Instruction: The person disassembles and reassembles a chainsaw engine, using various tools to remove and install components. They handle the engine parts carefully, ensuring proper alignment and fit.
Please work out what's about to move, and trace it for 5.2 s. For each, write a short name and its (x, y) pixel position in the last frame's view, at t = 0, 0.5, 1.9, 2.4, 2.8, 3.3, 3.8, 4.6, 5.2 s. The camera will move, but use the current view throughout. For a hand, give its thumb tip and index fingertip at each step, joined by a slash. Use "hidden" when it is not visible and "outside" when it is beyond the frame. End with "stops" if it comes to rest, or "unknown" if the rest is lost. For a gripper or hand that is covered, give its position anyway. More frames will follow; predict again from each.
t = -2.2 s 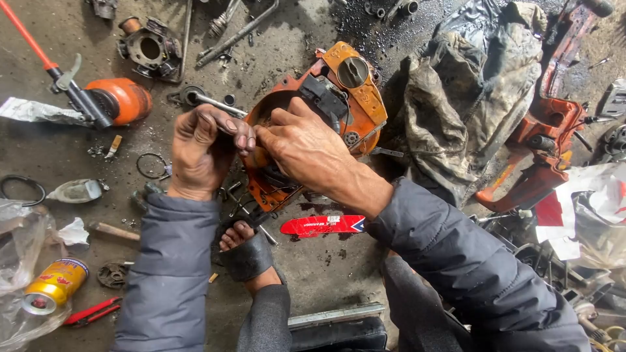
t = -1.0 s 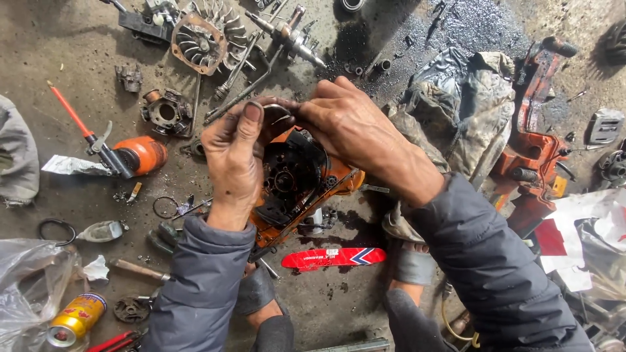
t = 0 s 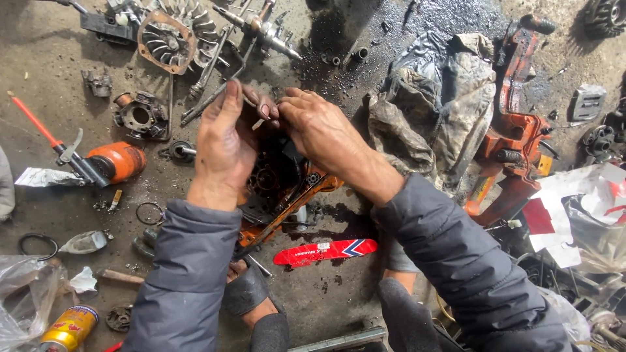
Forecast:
orange chainsaw engine housing: (284, 176) (281, 181) (302, 163) (302, 163) (303, 159) (311, 159) (297, 168) (282, 166) (280, 161)
thin metal hex key: (250, 102) (261, 88) (255, 102) (255, 99) (254, 94) (258, 99) (246, 87) (115, 167) (153, 215)
left hand: (231, 86)/(255, 102) (277, 93)/(292, 84) (299, 90)/(292, 87) (295, 97)/(294, 81) (271, 87)/(284, 85) (266, 86)/(285, 86) (275, 76)/(284, 89) (155, 169)/(155, 178) (223, 233)/(223, 201)
right hand: (296, 121)/(287, 124) (296, 120)/(286, 113) (331, 172)/(340, 152) (332, 169)/(339, 149) (334, 170)/(335, 159) (336, 162)/(329, 153) (336, 168)/(329, 157) (334, 210)/(335, 200) (339, 193)/(334, 182)

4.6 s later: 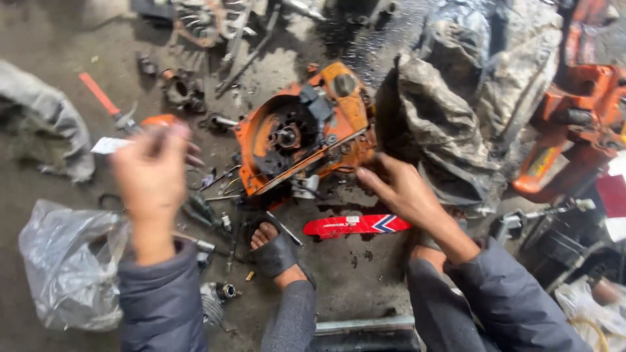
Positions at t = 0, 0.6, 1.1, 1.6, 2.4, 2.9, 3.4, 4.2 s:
orange chainsaw engine housing: (305, 132) (307, 129) (332, 163) (343, 163) (346, 159) (347, 157) (349, 151) (356, 155)
thin metal hex key: (168, 137) (200, 182) (222, 212) stops
left hand: (190, 130)/(191, 139) (252, 195)/(251, 166) (310, 224)/(301, 209) (330, 235)/(308, 212) (311, 174)/(305, 176) (310, 177)/(300, 182) (337, 220)/(335, 199) (382, 205)/(373, 178)
right hand: (355, 176)/(359, 168) (364, 161)/(362, 152) (383, 123)/(390, 147) (364, 222)/(382, 180) (357, 209)/(354, 202) (356, 216)/(352, 199) (361, 247)/(359, 229) (382, 159)/(375, 150)

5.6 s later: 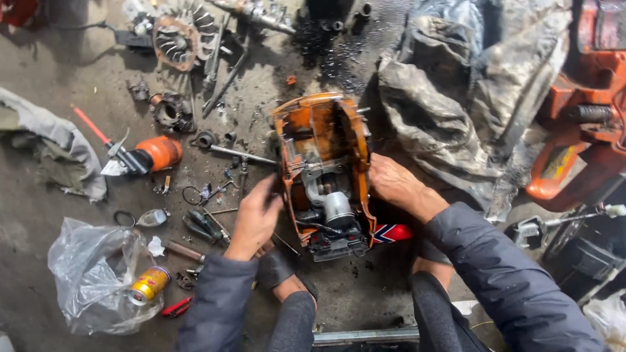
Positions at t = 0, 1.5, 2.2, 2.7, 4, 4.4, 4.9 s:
orange chainsaw engine housing: (323, 174) (335, 173) (310, 185) (315, 185) (345, 186) (345, 182) (341, 181)
left hand: (279, 198)/(277, 177) (296, 185)/(297, 182) (295, 185)/(298, 184) (293, 185)/(295, 185) (303, 192)/(301, 184) (303, 196)/(301, 185) (278, 199)/(282, 184)
right hand: (363, 177)/(368, 178) (363, 185)/(373, 189) (338, 175)/(341, 182) (345, 178)/(355, 186) (371, 196)/(370, 199) (369, 191)/(372, 192) (386, 188)/(400, 177)

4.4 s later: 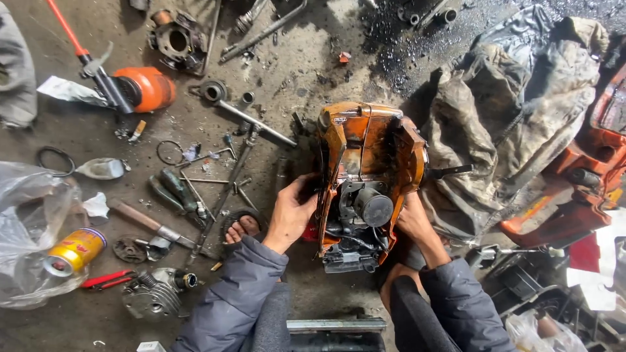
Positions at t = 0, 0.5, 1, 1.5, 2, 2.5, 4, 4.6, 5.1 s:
orange chainsaw engine housing: (367, 184) (367, 182) (368, 175) stops
left hand: (328, 190)/(323, 176) (306, 190)/(303, 171) (343, 217)/(322, 180) (343, 216)/(325, 177) (340, 214)/(332, 178) (313, 196)/(303, 170) (320, 191)/(314, 195) (330, 187)/(316, 203) (319, 193)/(308, 200)
right hand: (381, 196)/(381, 197) (418, 202)/(429, 193) (373, 236)/(376, 196) (360, 237)/(369, 201) (365, 225)/(370, 192) (364, 224)/(374, 196) (380, 208)/(367, 200) (376, 206)/(370, 195) (377, 219)/(376, 192)

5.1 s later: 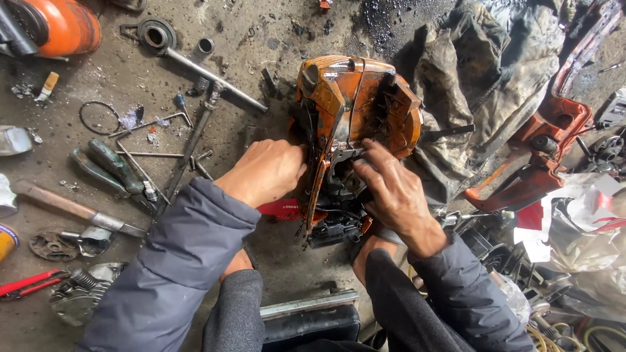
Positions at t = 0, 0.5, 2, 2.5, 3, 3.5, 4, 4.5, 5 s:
orange chainsaw engine housing: (352, 145) (349, 144) (337, 165) (341, 165) (342, 163) (342, 165) (365, 160) (352, 158) (347, 154)
small dark metal sleeve: outside outside outside outside outside outside (341, 50) (286, 126) (278, 138)
left hand: (298, 167)/(284, 176) (298, 160)/(286, 173) (206, 109)/(190, 90) (209, 62)/(199, 38) (217, 56)/(204, 33) (224, 46)/(205, 3) outside (297, 132)/(292, 121) (297, 145)/(297, 144)
right hand: (362, 193)/(360, 165) (347, 193)/(349, 165) (339, 185)/(358, 170) (342, 180)/(357, 166) (342, 187)/(359, 165) (345, 180)/(356, 163) (369, 177)/(360, 166) (363, 186)/(352, 168) (343, 191)/(356, 163)

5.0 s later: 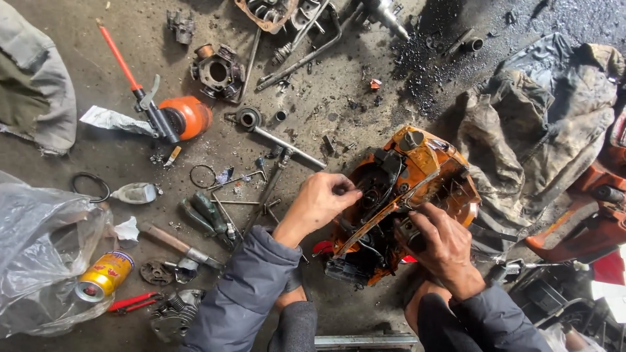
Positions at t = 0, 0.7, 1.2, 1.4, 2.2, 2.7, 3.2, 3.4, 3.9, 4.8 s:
orange chainsaw engine housing: (401, 203) (403, 202) (404, 201) (403, 200) (398, 201) (412, 214) (402, 210) (406, 199) (406, 193) (395, 204)
small dark metal sleeve: (339, 190) (353, 188) hidden hidden hidden hidden hidden hidden hidden hidden
left hand: (356, 197)/(356, 194) (361, 193)/(363, 188) (362, 196)/(367, 184) (358, 196)/(364, 186) (363, 198)/(362, 192) (351, 202)/(363, 181) (366, 197)/(369, 192) (375, 184)/(353, 196) (377, 186)/(378, 183) (355, 202)/(370, 166)
right hand: (398, 237)/(411, 212) (399, 238)/(410, 214) (399, 239)/(410, 213) (396, 228)/(412, 212) (397, 226)/(416, 211) (423, 220)/(417, 215) (398, 231)/(410, 212) (401, 228)/(415, 208) (413, 209)/(426, 189) (398, 227)/(411, 209)

